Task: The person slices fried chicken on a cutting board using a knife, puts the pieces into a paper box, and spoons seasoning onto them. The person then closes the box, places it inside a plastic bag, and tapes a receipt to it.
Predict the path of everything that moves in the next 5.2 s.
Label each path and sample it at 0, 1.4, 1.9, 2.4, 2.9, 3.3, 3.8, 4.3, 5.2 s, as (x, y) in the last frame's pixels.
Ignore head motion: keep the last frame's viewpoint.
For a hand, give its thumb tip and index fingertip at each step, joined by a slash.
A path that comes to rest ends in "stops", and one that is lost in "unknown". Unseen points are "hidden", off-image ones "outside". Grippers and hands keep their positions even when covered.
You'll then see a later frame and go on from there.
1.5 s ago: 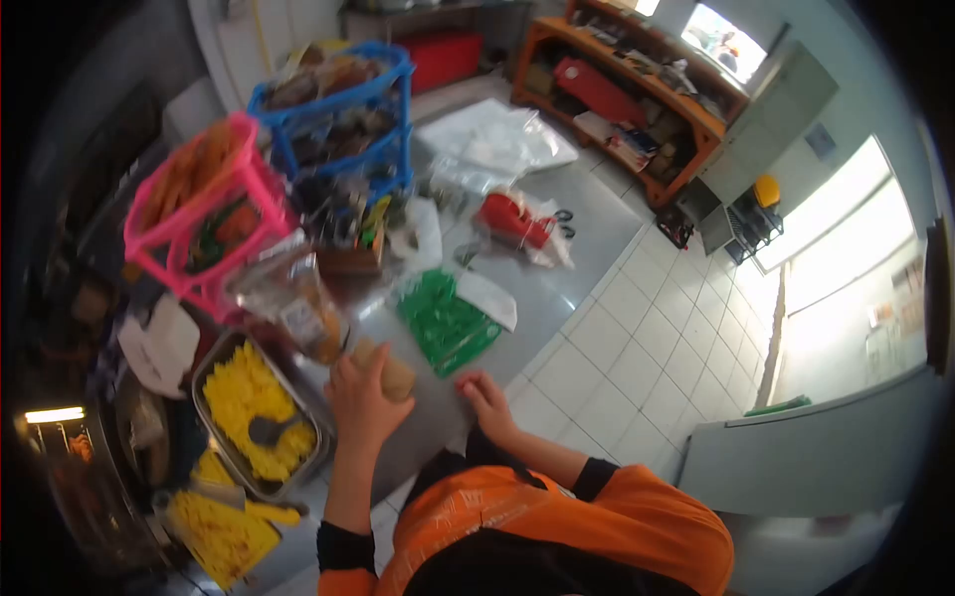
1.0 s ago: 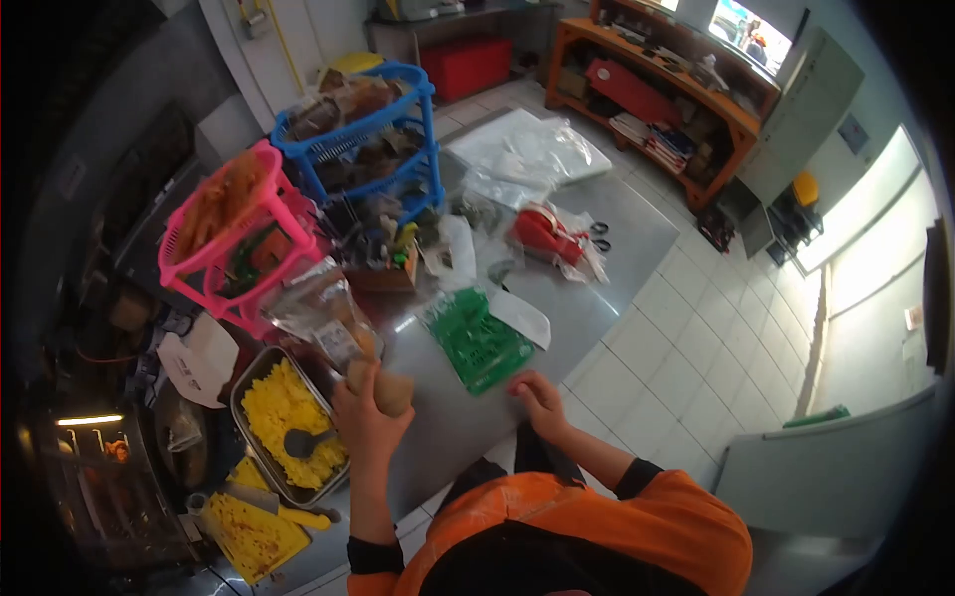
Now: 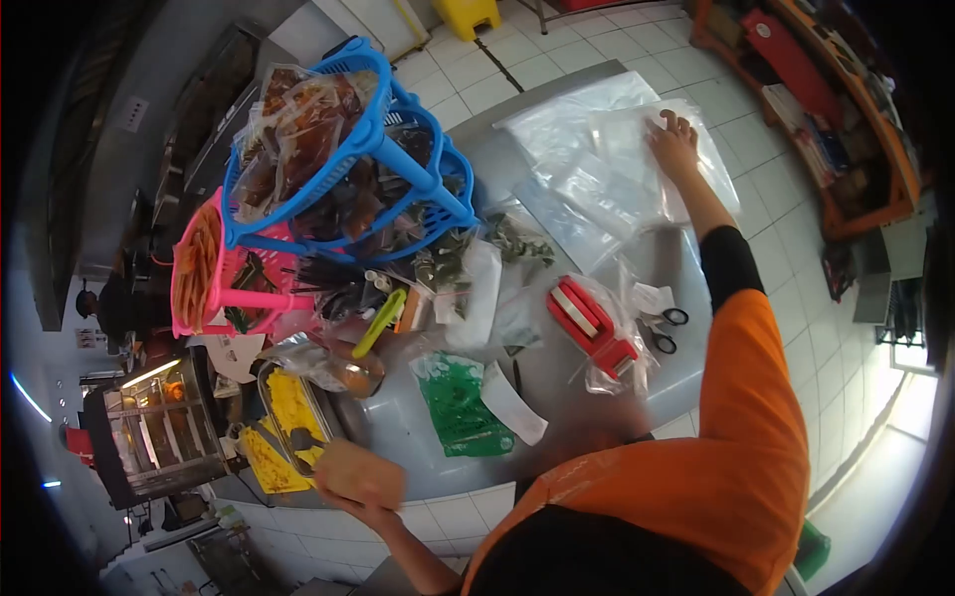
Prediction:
brown paper food box: (360, 475) (396, 443) (396, 443) (396, 443) (396, 443) (396, 443) (396, 443) (396, 443) (328, 508)
clear plastic bag: (649, 161) (383, 551) (409, 587) (451, 580) (484, 585) (466, 562) (340, 594) (308, 522) (365, 520)
left hand: (350, 481)/(312, 467) (362, 548)/(368, 532) (354, 583)/(365, 561) (399, 562)/(384, 560) (454, 575)/(451, 577) (422, 577)/(416, 574) (369, 573)/(344, 565) (313, 533)/(313, 524) (357, 510)/(353, 499)
right hand: (651, 139)/(650, 119) (436, 547)/(426, 513) (441, 531)/(411, 567) (497, 577)/(497, 577) (497, 581)/(513, 577) (519, 501)/(533, 510) (404, 568)/(367, 550) (370, 498)/(366, 488) (346, 538)/(312, 530)

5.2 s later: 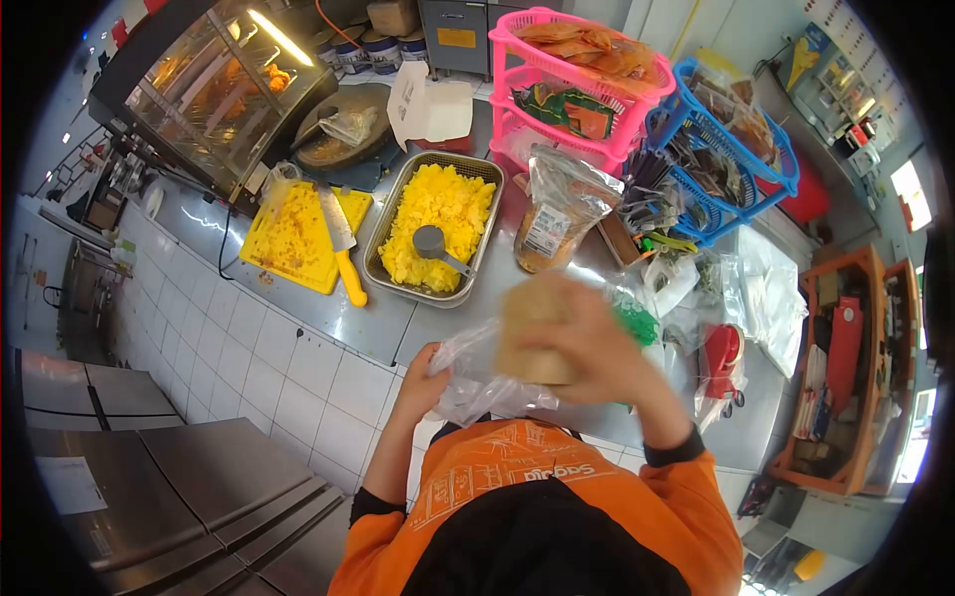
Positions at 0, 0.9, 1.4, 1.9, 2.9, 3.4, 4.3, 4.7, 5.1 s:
brown paper food box: (537, 334) (518, 368) (508, 352) (549, 368) hidden hidden (552, 366) (517, 364) hidden
clear plastic bag: (480, 380) (489, 363) (484, 364) (526, 362) (514, 353) (569, 357) (571, 304) (516, 351) (576, 384)
left hand: (450, 363)/(446, 347) (408, 386)/(407, 362) (413, 358)/(414, 320) (449, 344)/(417, 231) (535, 357)/(547, 318) (556, 346)/(568, 316) (519, 329)/(525, 307) (507, 355)/(511, 332) (525, 381)/(527, 361)
right hand: (545, 382)/(526, 343) (521, 404)/(501, 369) (516, 383)/(489, 346) (620, 429)/(624, 403) (500, 356)/(495, 313) (609, 391)/(660, 356) (543, 400)/(566, 401) (537, 341)/(517, 337) (638, 244)/(640, 243)

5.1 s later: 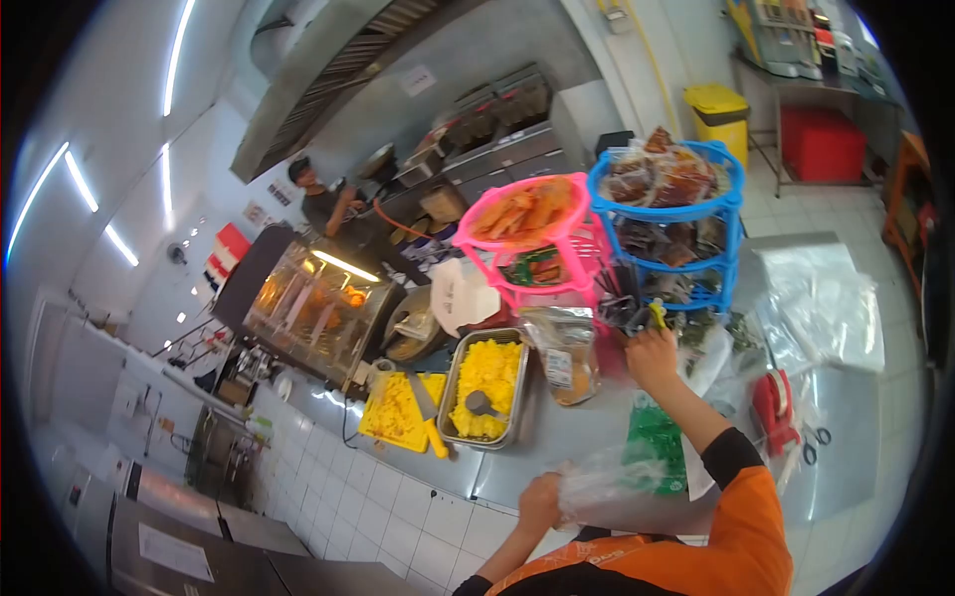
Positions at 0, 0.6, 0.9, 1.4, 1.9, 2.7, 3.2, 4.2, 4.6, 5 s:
brown paper food box: hidden hidden hidden hidden hidden (588, 496) (567, 481) stops
clear plastic bag: (612, 487) (612, 516) (598, 500) (600, 497) (580, 499) (584, 464) (565, 454) (565, 458) (562, 452) (557, 453)
left hand: (562, 493)/(559, 476) (576, 519)/(583, 502) (559, 499)/(567, 484) (559, 495)/(563, 483) (556, 487)/(563, 474) (556, 459)/(559, 451) (550, 460)/(557, 451) (557, 466)/(562, 451) stops
right hand: (630, 349)/(634, 346) (637, 339)/(641, 342) (638, 336)/(642, 343) (632, 350)/(634, 347) (571, 474)/(570, 468) (574, 479)/(570, 466) (574, 470)/(582, 449) (572, 473)/(578, 471) stops

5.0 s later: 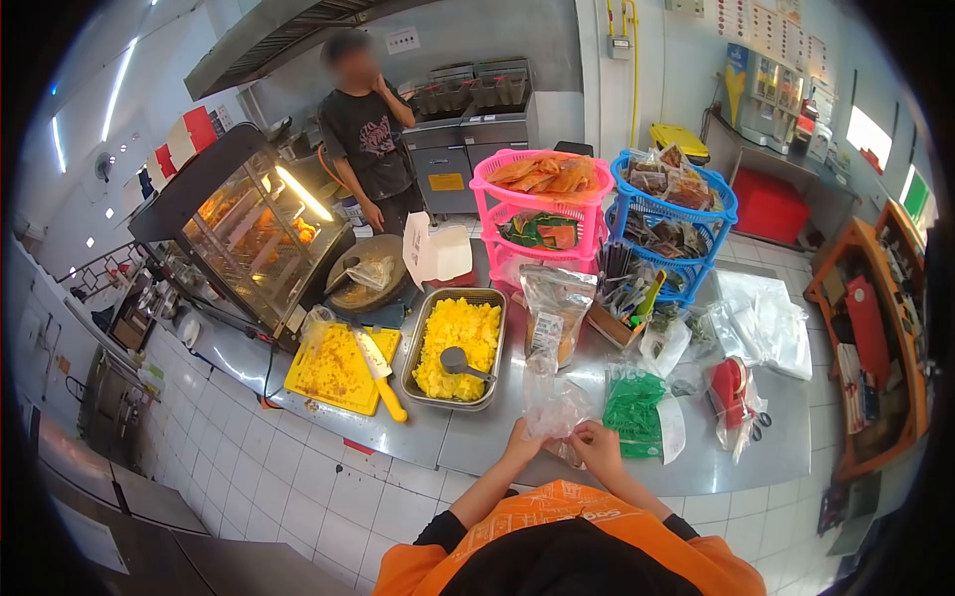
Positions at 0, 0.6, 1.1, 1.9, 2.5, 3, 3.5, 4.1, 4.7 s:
brown paper food box: (564, 448) hidden hidden hidden hidden hidden (695, 419) (641, 432) (635, 439)
clear plastic bag: (557, 413) (581, 452) (593, 449) (588, 444) (568, 362) (641, 379) (666, 358) (614, 396) (612, 409)
white paper receipt: (671, 428) (671, 428) (671, 428) (671, 428) (671, 428) (671, 428) (671, 428) (701, 438) (740, 400)
left hand: (557, 428)/(554, 411) (564, 442)/(567, 425) (571, 445)/(571, 427) (572, 437)/(577, 421) (585, 409)/(575, 389) (681, 398)/(669, 388) (709, 388)/(698, 386) (647, 410)/(623, 419) (737, 403)/(739, 397)
right hand: (572, 435)/(575, 437) (580, 439)/(580, 425) (577, 435)/(580, 420) (579, 431)/(578, 422) (582, 432)/(588, 424) (710, 445)/(709, 436) (694, 438)/(687, 432) (711, 439)/(698, 423) (738, 436)/(739, 400)

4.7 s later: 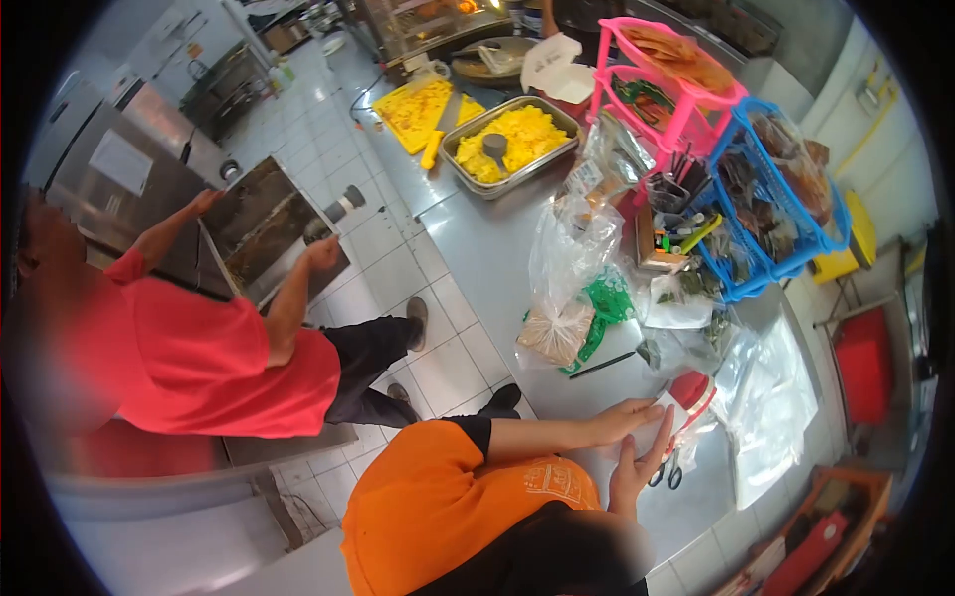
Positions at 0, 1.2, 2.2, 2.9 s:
white paper receipt: (667, 413) (616, 459) (624, 485) (547, 343)
left hand: (661, 409)/(672, 413) (637, 477)/(652, 474) (651, 466)/(645, 479) (526, 324)/(536, 306)
right hand: (628, 440)/(666, 410) (682, 431)/(686, 438) (593, 543)/(592, 541) (607, 380)/(611, 381)

